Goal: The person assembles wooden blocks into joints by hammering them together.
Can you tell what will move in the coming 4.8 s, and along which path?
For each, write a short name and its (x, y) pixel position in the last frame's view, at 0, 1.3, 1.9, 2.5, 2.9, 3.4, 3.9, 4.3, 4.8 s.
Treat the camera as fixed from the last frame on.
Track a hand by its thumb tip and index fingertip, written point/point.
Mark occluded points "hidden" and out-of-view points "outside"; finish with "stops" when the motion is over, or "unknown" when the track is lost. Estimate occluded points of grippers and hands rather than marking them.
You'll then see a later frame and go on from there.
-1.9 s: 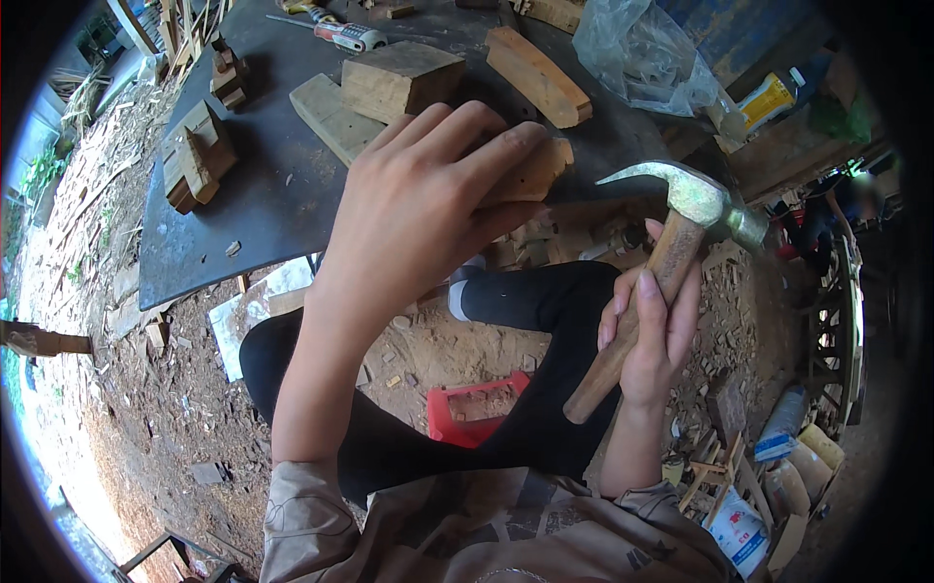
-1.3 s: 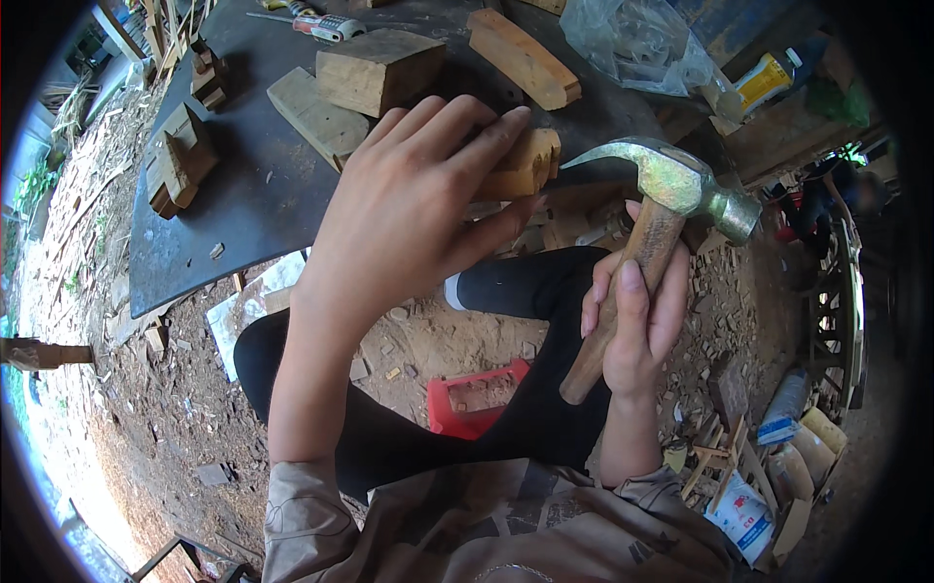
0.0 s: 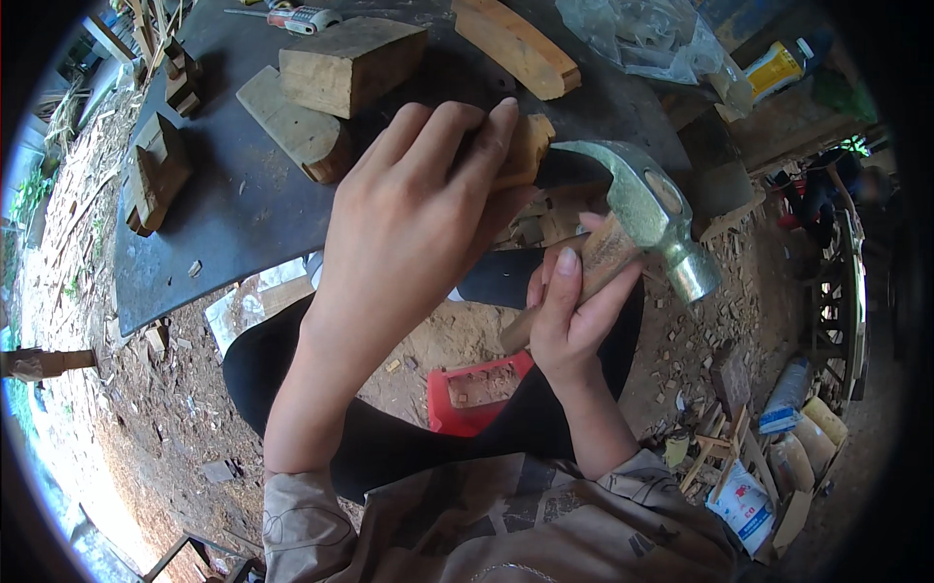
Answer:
claw hammer with wooden handle: (609, 251) (629, 244) (605, 256) (596, 257) (578, 260) (613, 287) (645, 318) (634, 357) (663, 344)
orange wooden piece with notched end: (514, 157) (525, 156) (538, 153) (530, 162) (527, 157) (463, 172) stops
left hand: (515, 197)/(524, 104) (482, 207)/(524, 109) (493, 208)/(512, 118) (559, 246)/(502, 124) (551, 257)/(498, 124) (558, 211)/(513, 102) (631, 301)/(609, 303) (605, 295)/(581, 335) (642, 318)/(615, 359)
right hand: (568, 254)/(594, 215) (589, 245)/(596, 216) (556, 246)/(563, 215) (542, 249)/(553, 218) (524, 250)/(534, 223) (572, 264)/(567, 270) (577, 321)/(585, 303) (566, 361)/(589, 313) (556, 306)/(576, 305)

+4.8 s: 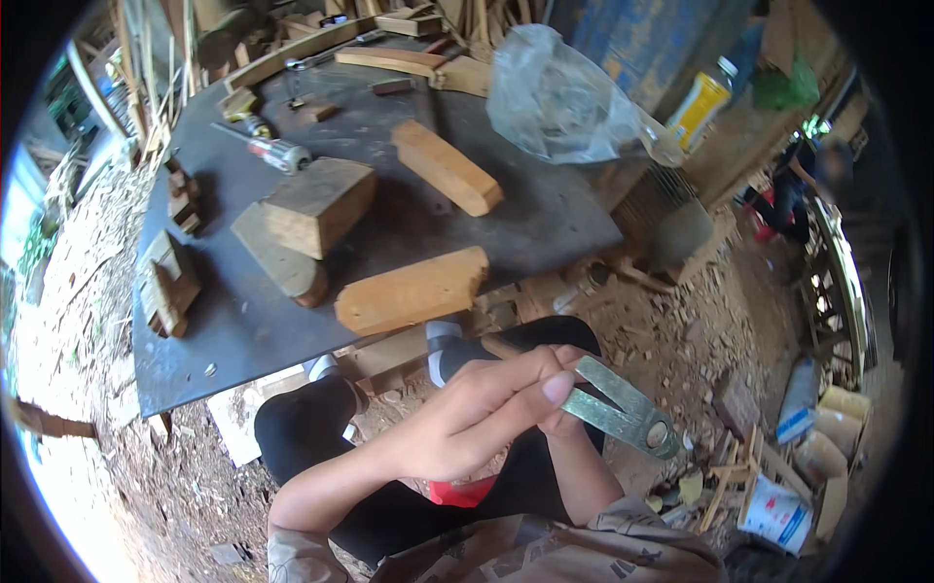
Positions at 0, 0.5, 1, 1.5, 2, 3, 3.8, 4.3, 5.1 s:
claw hammer with wooden handle: (606, 401) (553, 420) (545, 424) (540, 358) (530, 354) (515, 352) (518, 353) (583, 273) (510, 215)
orange wooden piece with notched end: (413, 291) (413, 291) (413, 291) (466, 271) (471, 261) (420, 236) (312, 95) stops
left hand: (557, 388)/(547, 422) (522, 345)/(525, 385) (503, 353)/(485, 365) (462, 311)/(438, 246) (459, 313)/(443, 242) (431, 281)/(421, 199) (293, 183)/(268, 144) (276, 224)/(252, 183) unknown
right hand: (515, 384)/(535, 380) (501, 395)/(493, 375) (501, 385)/(496, 378) (490, 374)/(503, 377) (493, 365)/(503, 371) (479, 360)/(486, 370) (478, 366)/(484, 368) (590, 331)/(604, 295) (530, 234)/(548, 195)

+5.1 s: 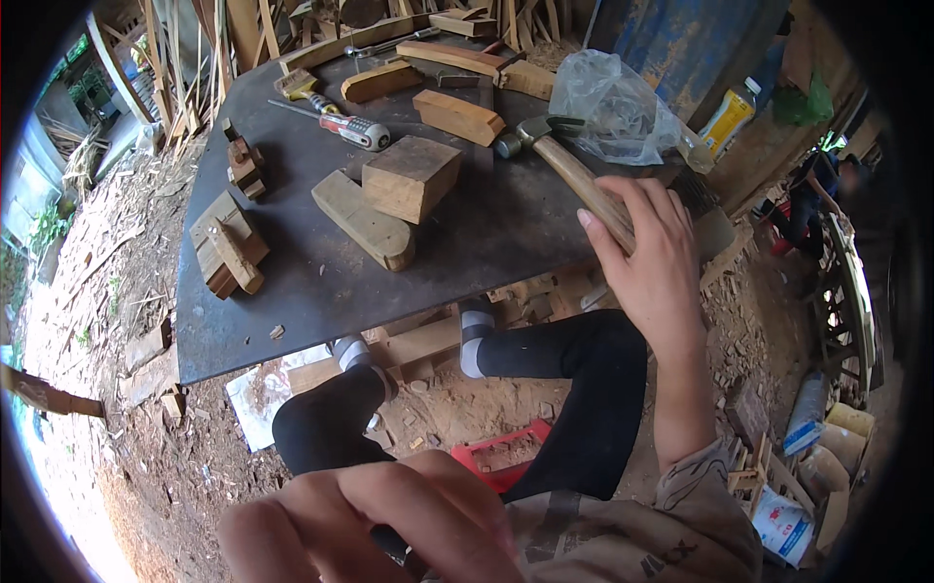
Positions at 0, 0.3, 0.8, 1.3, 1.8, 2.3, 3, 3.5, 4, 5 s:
claw hammer with wooden handle: (595, 197) (594, 219) stops
thick wooden block with small tab: (412, 176) (412, 176) (412, 176) (412, 176) (412, 176) (453, 138) (536, 181) (513, 247) (511, 253) (548, 251)
left hand: outside outside outside (254, 567)/(242, 523) (322, 232)/(302, 187) (370, 233)/(325, 186) (459, 214)/(430, 226) (449, 210)/(432, 225) (455, 221)/(430, 225) (440, 237)/(427, 239)
right hand: (597, 219)/(612, 188) (556, 236)/(569, 206) (516, 243)/(526, 212) (497, 253)/(509, 219) (458, 227)/(452, 156) (509, 130)/(489, 118) (624, 192)/(566, 165) (546, 304)/(547, 220) (526, 319)/(556, 220) (553, 329)/(563, 230)

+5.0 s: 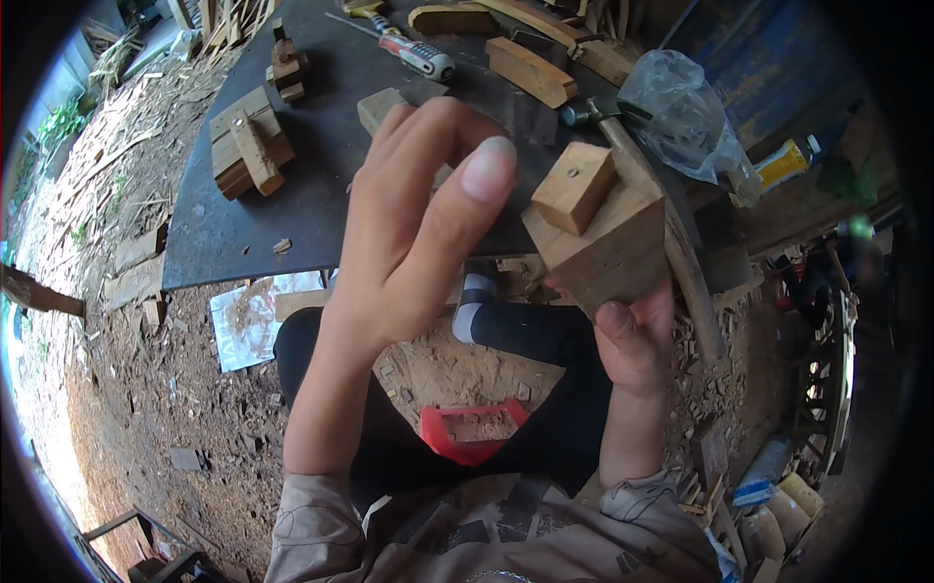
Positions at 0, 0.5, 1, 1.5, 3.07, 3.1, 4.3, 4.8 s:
thick wooden block with small tab: (601, 230) (601, 244) (592, 269) (599, 280) (745, 223) (752, 211) (485, 250) (595, 288)
left hand: (525, 174)/(495, 176) (594, 243)/(584, 162) (586, 267)/(589, 173) (587, 300)/(593, 196) (623, 338)/(597, 133) (631, 341)/(596, 129) (571, 359)/(437, 178) (628, 350)/(585, 229)
right hand: (596, 312)/(620, 214) (597, 327)/(592, 227) (631, 329)/(559, 243) (646, 332)/(553, 266) (745, 293)/(685, 194) (752, 283)/(696, 186) (412, 200)/(421, 133) (613, 232)/(624, 181)

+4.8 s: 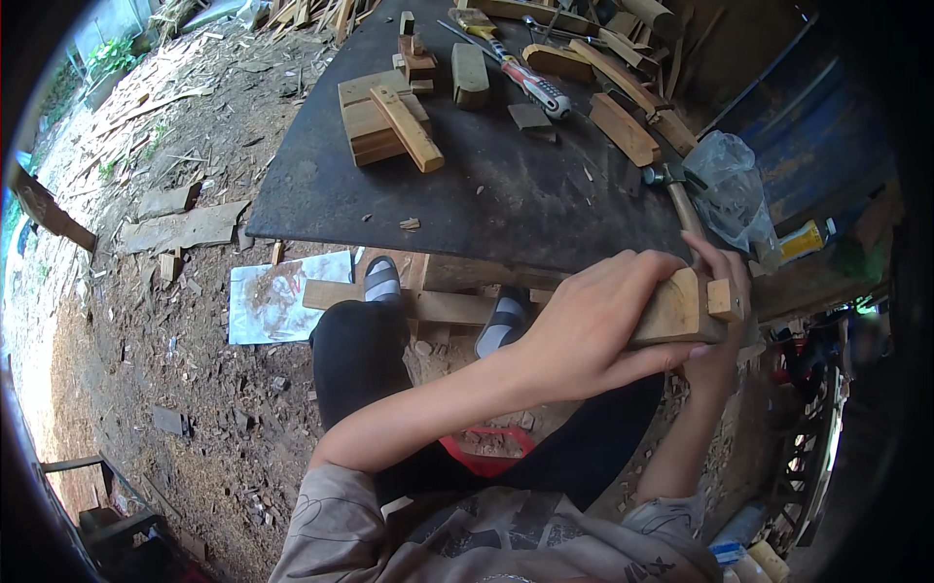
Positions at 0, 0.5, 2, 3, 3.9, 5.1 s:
thick wooden block with small tab: (679, 309) (728, 293) (738, 268) (626, 122) (628, 136) (621, 138)
left hand: (691, 359)/(678, 266) (736, 333)/(722, 258) (753, 316)/(722, 226) (677, 112)/(620, 87) (674, 131)/(621, 105) (669, 133)/(618, 107)
right hand: (679, 275)/(692, 238) (735, 322)/(750, 295) (688, 236)/(678, 193) (636, 189)/(659, 189) (622, 182)/(638, 197) (723, 123)/(740, 130)

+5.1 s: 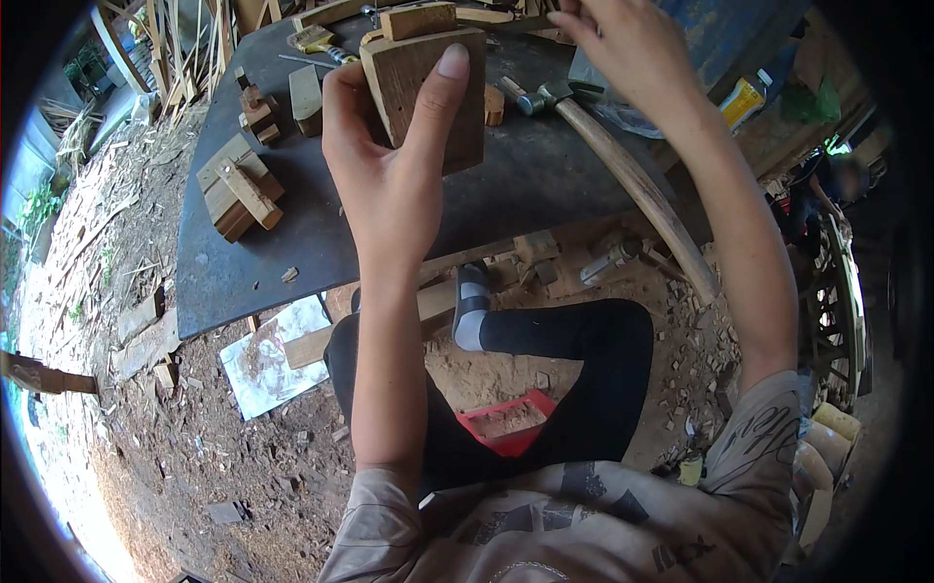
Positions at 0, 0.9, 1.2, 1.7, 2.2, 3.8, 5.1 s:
thick wooden block with small tab: (423, 95) (405, 100) (416, 107) (395, 118) (405, 123) (502, 130) (469, 136)
thin metal saw blade: hidden (594, 199) (578, 198) (570, 191) (564, 186) (611, 122) hidden
left hand: (465, 59)/(414, 62) (448, 66)/(405, 71) (468, 77)/(419, 79) (437, 86)/(399, 81) (449, 89)/(407, 89) (539, 169)/(483, 100) unknown
right hand: (573, 13)/(598, 12) (653, 299)/(676, 287) (607, 307)/(624, 266) (605, 250)/(608, 210) (592, 259)/(598, 195) (600, 237)/(560, 208) (636, 287)/(621, 254)

